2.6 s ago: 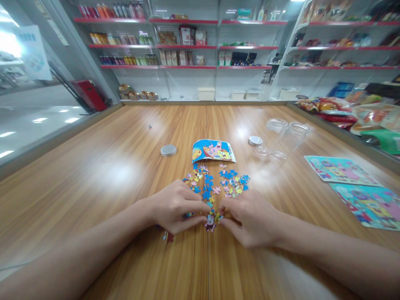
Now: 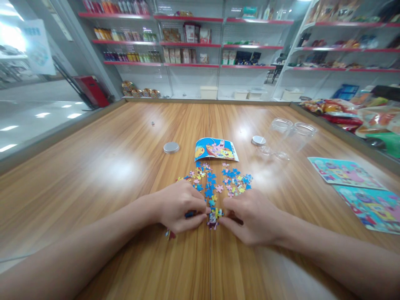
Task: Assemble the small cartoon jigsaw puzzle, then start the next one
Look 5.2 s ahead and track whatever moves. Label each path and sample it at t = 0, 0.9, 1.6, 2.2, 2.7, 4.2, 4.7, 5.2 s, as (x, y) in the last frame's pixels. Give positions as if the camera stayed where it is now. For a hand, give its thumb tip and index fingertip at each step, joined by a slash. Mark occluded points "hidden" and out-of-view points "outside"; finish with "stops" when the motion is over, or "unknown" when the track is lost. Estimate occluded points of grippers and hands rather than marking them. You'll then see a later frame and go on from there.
joined puzzle pieces with white and purple character: (212, 220) (213, 221) (212, 222) (213, 222) (213, 222) (213, 222) (213, 222) (212, 235)
red and white puzzle piece: (170, 234) (170, 234) (170, 234) (170, 234) (170, 234) (170, 234) (191, 225) hidden
left hand: (203, 215)/(206, 222) (202, 221)/(212, 228) (202, 222)/(213, 229) (203, 208)/(205, 210) (193, 216)/(174, 205) (205, 214)/(198, 203) (204, 223)/(197, 203) (207, 232)/(208, 222)
right hand: (225, 219)/(232, 220) (225, 219)/(228, 223) (227, 219)/(235, 227) (230, 210)/(219, 213) (222, 214)/(220, 215) (223, 211)/(223, 215) (224, 209)/(225, 214) (225, 209)/(223, 211)

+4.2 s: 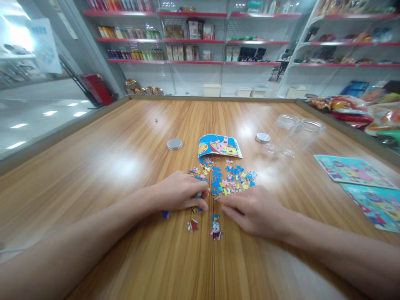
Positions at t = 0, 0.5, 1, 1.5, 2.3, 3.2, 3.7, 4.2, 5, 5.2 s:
joined puzzle pieces with white and purple character: (216, 227) (216, 227) (216, 229) (215, 216) (217, 211) (218, 209) (218, 208) (218, 210) (218, 216) (215, 218)
blue and yellow puzzle piece: (217, 197) (220, 201) (222, 204) (224, 205) (224, 207) (224, 209) (224, 211) (224, 212) (225, 197) (225, 193)
left hand: (209, 209)/(201, 199) (207, 218)/(201, 199) (210, 226)/(212, 217) (208, 212)/(209, 211) (205, 216)/(216, 216) (206, 214)/(215, 214) (206, 214)/(216, 213) (219, 220)/(216, 213) (216, 223)/(210, 225) (207, 203)/(200, 209)
right hand: (226, 207)/(226, 211) (228, 205)/(228, 210) (229, 205)/(226, 207) (231, 207)/(224, 201) (234, 210)/(227, 202) (233, 214)/(226, 204) (232, 216)/(233, 212) (232, 216)/(232, 212) (229, 208)/(231, 213) (227, 214)/(229, 220)

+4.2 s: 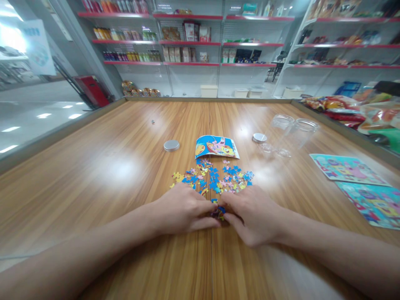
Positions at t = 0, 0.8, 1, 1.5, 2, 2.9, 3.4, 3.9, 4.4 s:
joined puzzle pieces with white and purple character: (216, 212) (215, 217) (213, 219) (208, 221) (205, 225) (213, 227) stops
blue and yellow puzzle piece: (222, 213) (222, 198) (222, 194) stops
left hand: (217, 221)/(214, 215) (213, 224)/(208, 226) (205, 205)/(197, 211) (195, 197)/(182, 200) (197, 196)/(183, 199) (207, 222)/(211, 222) (210, 222)/(213, 222) (210, 224)/(210, 223) (209, 222)/(211, 219)
right hand: (230, 217)/(230, 213) (226, 209)/(229, 213) (225, 215)/(227, 221) (228, 232)/(227, 234) (230, 242)/(210, 236) (231, 246)/(230, 249) (230, 248)/(222, 247) (228, 237)/(218, 240) (227, 217)/(221, 219)

